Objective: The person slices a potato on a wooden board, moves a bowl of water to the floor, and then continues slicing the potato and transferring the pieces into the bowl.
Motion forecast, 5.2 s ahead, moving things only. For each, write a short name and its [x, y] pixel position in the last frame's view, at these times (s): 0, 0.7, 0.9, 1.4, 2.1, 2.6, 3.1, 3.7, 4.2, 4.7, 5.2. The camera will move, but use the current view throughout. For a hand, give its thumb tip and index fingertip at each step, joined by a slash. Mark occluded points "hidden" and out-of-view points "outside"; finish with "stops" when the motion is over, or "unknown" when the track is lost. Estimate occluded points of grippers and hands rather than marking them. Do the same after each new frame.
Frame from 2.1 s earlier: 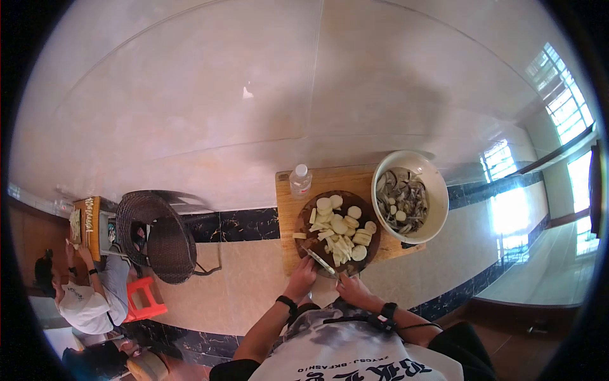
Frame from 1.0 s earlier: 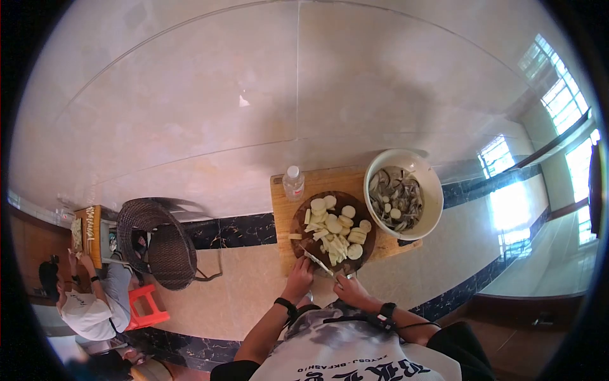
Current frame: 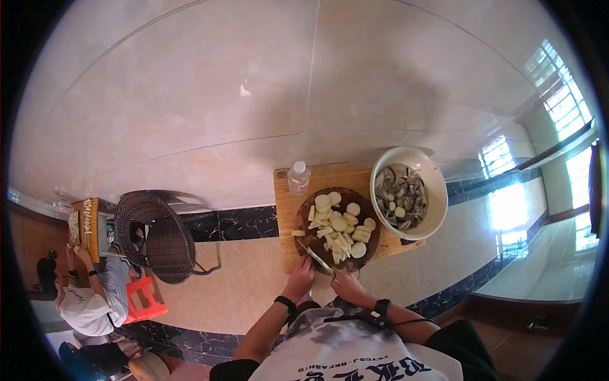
steel kitchen cleaver: [317, 258] [318, 253] [312, 252] [310, 256] [326, 263] [316, 260] [321, 264] [346, 268] [383, 251] [390, 250] [363, 262]
bunch of potato strips: [316, 258] [323, 254] [321, 254] [319, 252] [315, 237] [310, 239] [310, 239] hidden hidden hidden hidden
round potato slices: [358, 250] [358, 250] [358, 250] [358, 250] [358, 250] [358, 250] [358, 250] [358, 250] [360, 249] [365, 256] [310, 241]
left hand: [312, 271]/[313, 262] [319, 269]/[321, 262] [328, 274]/[330, 267] [326, 263]/[326, 258] [319, 240]/[316, 237] [335, 261]/[333, 255] [334, 262]/[329, 258] [319, 235]/[315, 230] [359, 261]/[356, 251] [366, 263]/[367, 249] [323, 250]/[310, 239]
right hand: [334, 280]/[338, 277] [340, 278]/[345, 274] [341, 278]/[343, 273] [341, 276]/[342, 273] [345, 276]/[347, 272] [347, 276]/[346, 270] [348, 277]/[349, 275] [373, 287]/[374, 282] [393, 280]/[396, 279] [399, 280]/[402, 281] [374, 281]/[377, 280]

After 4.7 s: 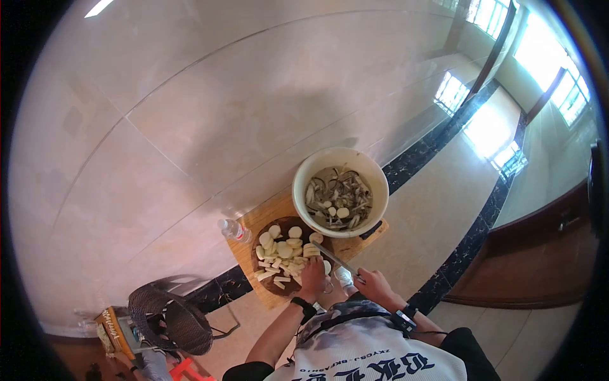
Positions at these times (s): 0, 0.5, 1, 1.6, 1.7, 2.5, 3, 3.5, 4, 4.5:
steel kitchen cleaver: [332, 256] [313, 277] [277, 292] [285, 282] [287, 282] [293, 288] [285, 293] [286, 291] [285, 286] [281, 290]
round potato slices: [325, 268] [262, 278] [255, 301] [280, 286] stops
left hand: [326, 274]/[320, 262] [272, 281]/[257, 277] [263, 304]/[248, 297] [283, 293]/[272, 277] [284, 293]/[274, 277] [286, 300]/[283, 291] [284, 295]/[281, 286] [285, 297]/[282, 288] stops
right hand: [355, 280]/[360, 279] [330, 290]/[336, 287] [300, 300]/[306, 297] [309, 296]/[314, 291] [310, 295]/[315, 291] [313, 304]/[318, 299] [306, 309]/[311, 302] [307, 306]/[313, 301] [306, 304]/[308, 298] [304, 307]/[307, 302]

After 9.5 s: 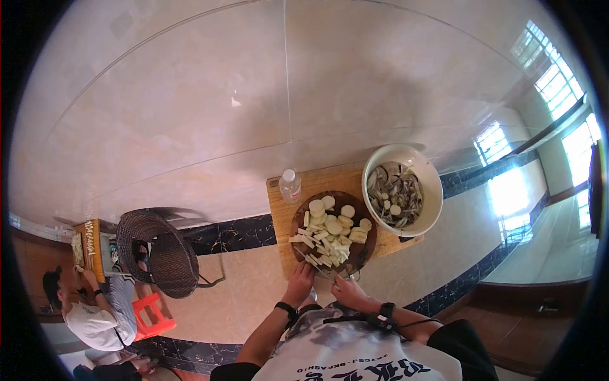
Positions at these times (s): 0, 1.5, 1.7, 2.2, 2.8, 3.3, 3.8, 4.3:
steel kitchen cleaver: [314, 264] [324, 264] [332, 257] [371, 241] [388, 238] [384, 238] stops
left hand: [313, 276]/[314, 267] [311, 277]/[312, 267] [318, 272]/[319, 262] [359, 248]/[358, 239] [368, 246]/[362, 241] [365, 250]/[368, 243] [362, 251]/[363, 243] [363, 253]/[361, 244]
right hand: [332, 288]/[336, 284] [338, 284]/[343, 283] [343, 281]/[349, 278] [380, 272]/[383, 271] [395, 267]/[397, 269] [393, 269]/[394, 270] stops

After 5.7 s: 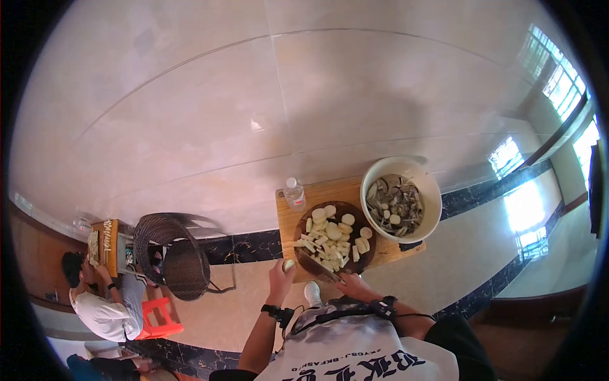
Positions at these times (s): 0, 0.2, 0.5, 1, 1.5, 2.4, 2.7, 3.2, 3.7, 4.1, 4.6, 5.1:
steel kitchen cleaver: [319, 264] [321, 264] [328, 254] [329, 257] [332, 258] [325, 263] [326, 261] [321, 267] [321, 268] [321, 267] [322, 269] [317, 266]
stack of potato slices: [289, 266] [297, 264] [301, 266] [312, 264] [315, 267] [315, 264] stops
left hand: [294, 267]/[289, 263] [302, 266]/[295, 260] [305, 266]/[299, 261] [315, 264]/[308, 254] [318, 270]/[313, 258] [317, 275]/[318, 265] stops
right hand: [337, 283]/[343, 282] [340, 281]/[345, 280] [345, 275]/[349, 276] [347, 276]/[351, 275] [349, 280]/[353, 279] [342, 286]/[347, 284] [343, 284]/[348, 283] [337, 289]/[341, 284] [340, 290]/[345, 287] [341, 291]/[346, 290] [341, 290]/[345, 286] [336, 285]/[340, 281]

